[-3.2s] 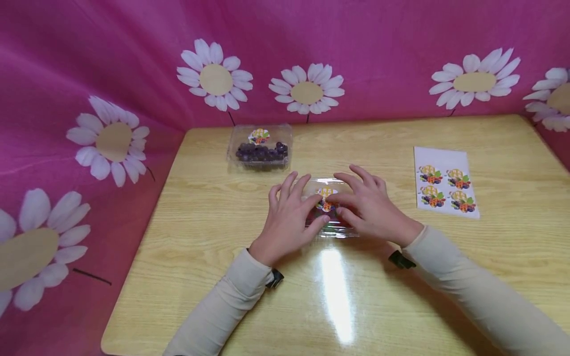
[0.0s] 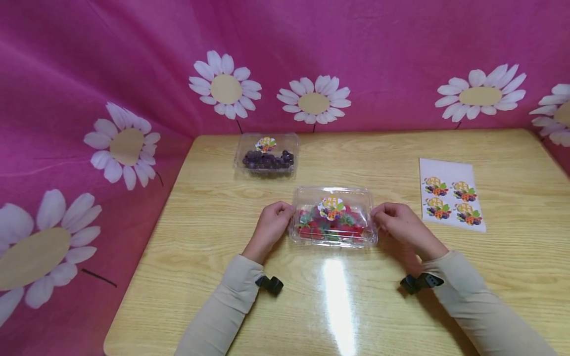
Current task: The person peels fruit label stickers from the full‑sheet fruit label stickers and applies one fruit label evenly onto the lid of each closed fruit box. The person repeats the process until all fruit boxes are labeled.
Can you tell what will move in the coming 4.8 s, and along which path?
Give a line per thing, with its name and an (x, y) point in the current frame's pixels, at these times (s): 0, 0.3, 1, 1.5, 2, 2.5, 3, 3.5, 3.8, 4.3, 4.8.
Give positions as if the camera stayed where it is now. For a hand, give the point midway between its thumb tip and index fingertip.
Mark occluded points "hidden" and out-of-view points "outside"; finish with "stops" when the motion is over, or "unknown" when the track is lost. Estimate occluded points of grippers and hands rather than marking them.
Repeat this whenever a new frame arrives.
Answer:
clear plastic box of strawberries: (333, 218) (333, 218) (333, 217) (332, 218) (333, 218) (337, 212) (343, 200) (349, 186) (352, 176) (355, 163) (357, 156)
left hand: (298, 209) (298, 210) (297, 211) (297, 211) (297, 210) (301, 205) (307, 193) (313, 181) (317, 172) (320, 163) (322, 158)
right hand: (371, 214) (371, 215) (371, 215) (370, 216) (371, 216) (374, 207) (379, 195) (384, 180) (385, 172) (388, 160) (390, 152)

